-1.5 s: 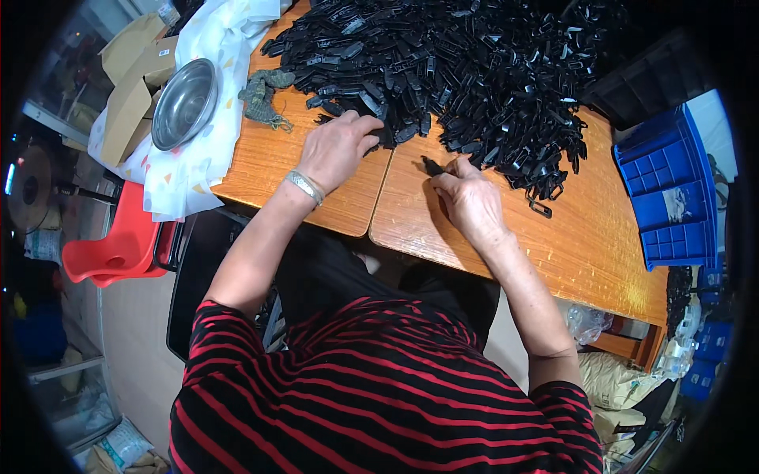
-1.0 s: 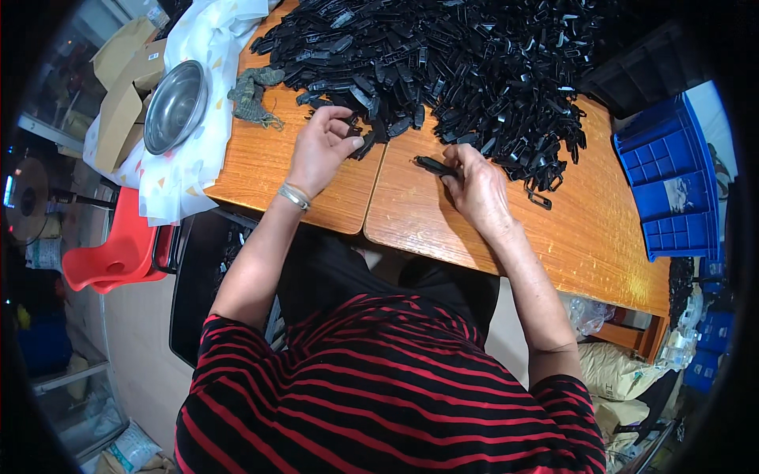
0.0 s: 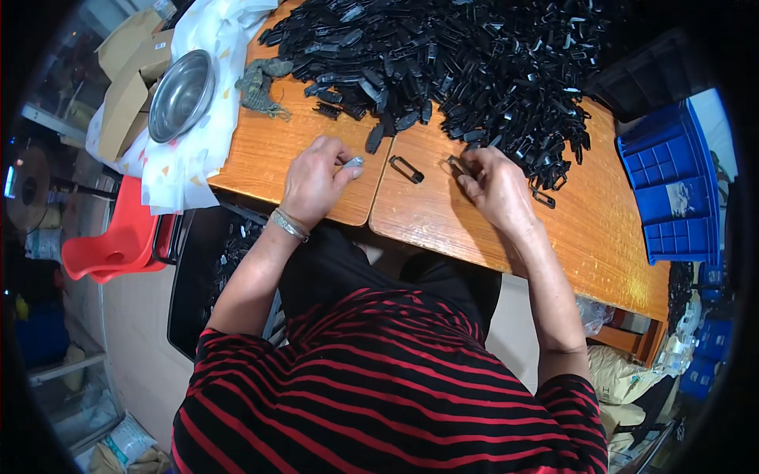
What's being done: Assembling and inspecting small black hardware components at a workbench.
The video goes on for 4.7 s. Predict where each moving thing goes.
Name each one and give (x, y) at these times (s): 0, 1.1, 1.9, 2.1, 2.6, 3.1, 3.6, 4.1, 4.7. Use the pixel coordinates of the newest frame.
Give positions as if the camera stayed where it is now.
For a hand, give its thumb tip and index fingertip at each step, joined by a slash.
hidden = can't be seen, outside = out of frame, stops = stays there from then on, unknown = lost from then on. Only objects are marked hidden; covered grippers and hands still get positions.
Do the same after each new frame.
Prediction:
black plastic buckle cover: (353, 164) (379, 173) hidden hidden hidden hidden hidden hidden hidden
black plastic buckle frame: (460, 168) (391, 174) hidden hidden hidden hidden hidden hidden hidden
black plastic buckle frame: (407, 169) (407, 169) (407, 169) (401, 168) (418, 175) (419, 185) (407, 162) (399, 169) (380, 203)
black plastic buckle cover: (375, 137) (375, 137) (375, 137) (375, 137) (368, 148) (370, 149) (383, 163) (388, 166) (379, 199)
left hand: (355, 167)/(344, 157) (376, 179)/(379, 159) (308, 212)/(315, 220) (294, 190)/(283, 175) (359, 141)/(356, 138) (381, 154)/(368, 136) (381, 166)/(385, 154) (387, 173)/(390, 155) (375, 175)/(387, 196)
right hand: (463, 179)/(466, 162) (390, 189)/(398, 171) (339, 246)/(337, 204) (398, 179)/(402, 159) (425, 177)/(425, 170) (421, 196)/(427, 182) (410, 175)/(415, 161) (400, 182)/(406, 166) (360, 217)/(380, 180)

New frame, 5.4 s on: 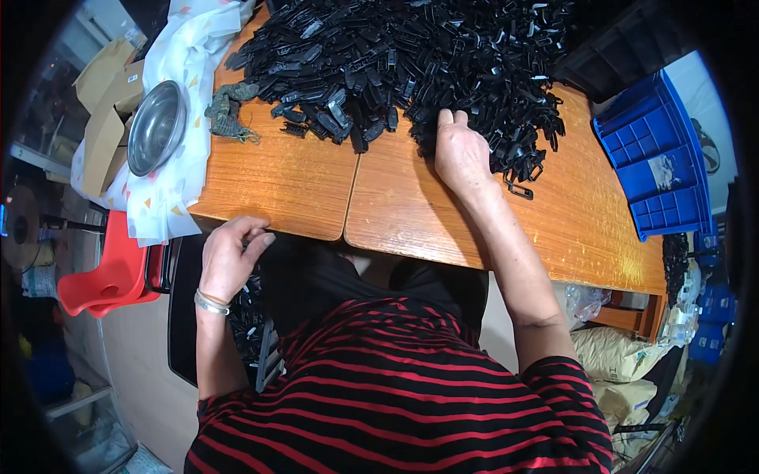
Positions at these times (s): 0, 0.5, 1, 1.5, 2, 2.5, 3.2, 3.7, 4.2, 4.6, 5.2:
black plastic buckle frame: hidden (382, 178) (381, 185) (398, 188) (397, 172) (382, 168) (374, 177) (371, 195) (346, 221) hidden hidden
black plastic buckle cover: hidden (367, 160) (368, 157) (363, 163) (365, 175) (362, 171) (362, 172) (355, 187) (343, 217) hidden hidden
black plastic buckle cover: hidden (382, 164) (392, 163) (392, 163) (392, 163) (392, 163) (392, 163) (392, 163) (392, 163) (403, 168) (364, 192)
left hand: (262, 238)/(258, 224) (336, 194)/(333, 184) (369, 162)/(364, 148) (360, 171)/(354, 161) (358, 183)/(351, 168) (357, 177)/(364, 166) (354, 178)/(359, 160) (359, 190)/(362, 166) (330, 195)/(352, 209) (245, 257)/(242, 245) (372, 198)/(377, 180)
right hand: (445, 143)/(446, 121) (406, 159)/(400, 140) (388, 190)/(389, 177) (403, 197)/(404, 178) (391, 183)/(398, 168) (373, 183)/(381, 165) (378, 190)/(383, 176) (367, 205)/(375, 184) (333, 234)/(339, 196) (405, 176)/(403, 157) (381, 197)/(376, 193)

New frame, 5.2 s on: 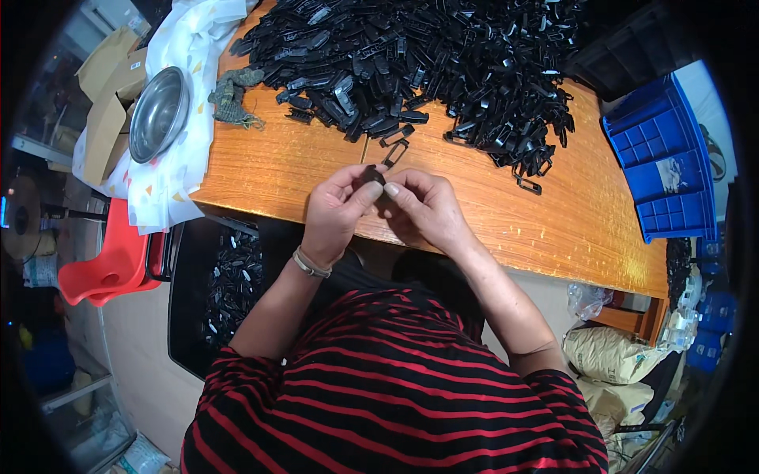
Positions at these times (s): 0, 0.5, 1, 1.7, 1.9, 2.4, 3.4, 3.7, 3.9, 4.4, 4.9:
black plastic buckle frame: (394, 154) (381, 162) (389, 169) (381, 183) (371, 200) hidden hidden hidden hidden hidden hidden
black plastic buckle frame: (397, 135) (397, 135) (397, 135) (397, 135) (397, 135) (397, 135) (411, 176) (420, 154) (409, 153) (396, 172) (363, 202)
black plastic buckle cover: hidden hidden hidden hidden hidden hidden (384, 144) (394, 150) (397, 153) (386, 165) (359, 199)
left hand: (378, 187)/(385, 169) (364, 182)/(373, 164) (368, 177)/(377, 159) (373, 182)/(382, 163) (361, 178)/(382, 183) (270, 233)/(267, 231) (383, 148)/(372, 142) (390, 150)/(390, 139) (389, 152)/(393, 141) (387, 165)/(394, 151) (348, 171)/(361, 196)
right hand: (388, 187)/(383, 183) (398, 167)/(385, 153) (401, 185)/(410, 168) (389, 195)/(391, 174) (370, 212)/(387, 180) (359, 203)/(359, 178) (415, 185)/(419, 170) (419, 164)/(424, 154) (410, 163)/(415, 150) (392, 181)/(402, 164) (356, 216)/(373, 187)

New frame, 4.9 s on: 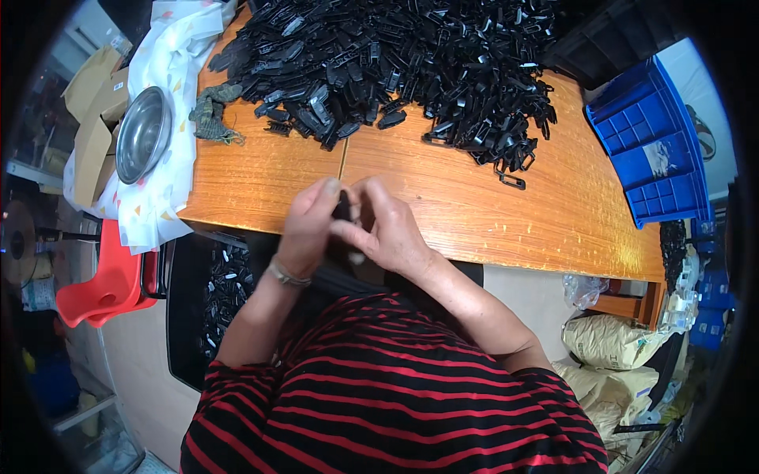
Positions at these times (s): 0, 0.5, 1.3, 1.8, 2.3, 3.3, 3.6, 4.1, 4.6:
black plastic buckle cover: hidden hidden (347, 174) (353, 175) (349, 175) (354, 174) (355, 175) (356, 186) (320, 235)
black plastic buckle frame: hidden hidden (368, 180) (373, 182) (379, 169) (365, 177) (366, 177) (365, 191) (324, 239)
left hand: (329, 179)/(343, 203) (247, 204)/(242, 192) (321, 166)/(328, 145) (344, 179)/(349, 164) (355, 189)/(345, 172) (352, 185)/(360, 167) (351, 183)/(356, 167) (356, 189)/(364, 173) (307, 209)/(324, 231)
right hand: (340, 224)/(356, 194) (449, 144)/(443, 115) (381, 176)/(376, 163) (382, 185)/(383, 176) (391, 176)/(392, 147) (370, 189)/(373, 170) (372, 187)/(376, 168) (362, 203)/(372, 179) (319, 249)/(327, 208)

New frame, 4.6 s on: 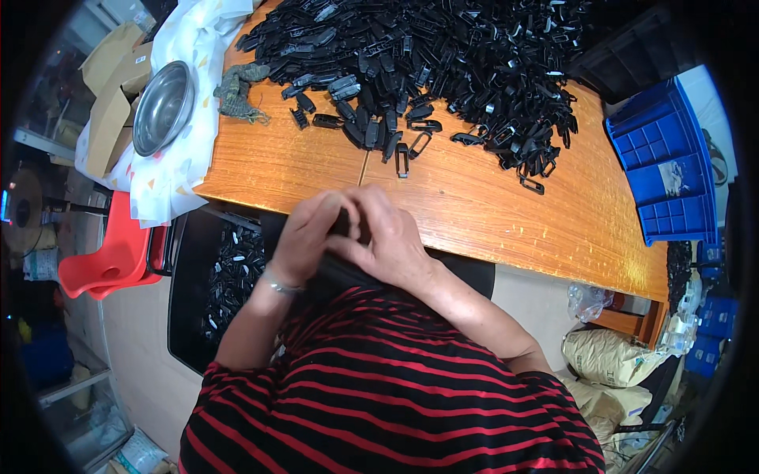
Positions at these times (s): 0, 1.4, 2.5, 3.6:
black plastic buckle frame: (402, 160) (384, 153) (377, 174) hidden
black plastic buckle frame: (420, 145) (420, 145) (420, 145) (434, 154)
left hand: (329, 194)/(344, 217) (369, 172)/(367, 155) (362, 173)/(372, 156) (338, 148)/(345, 136)
right hand: (338, 235)/(349, 195) (377, 160)/(383, 154) (377, 186)/(380, 165) (437, 160)/(437, 145)

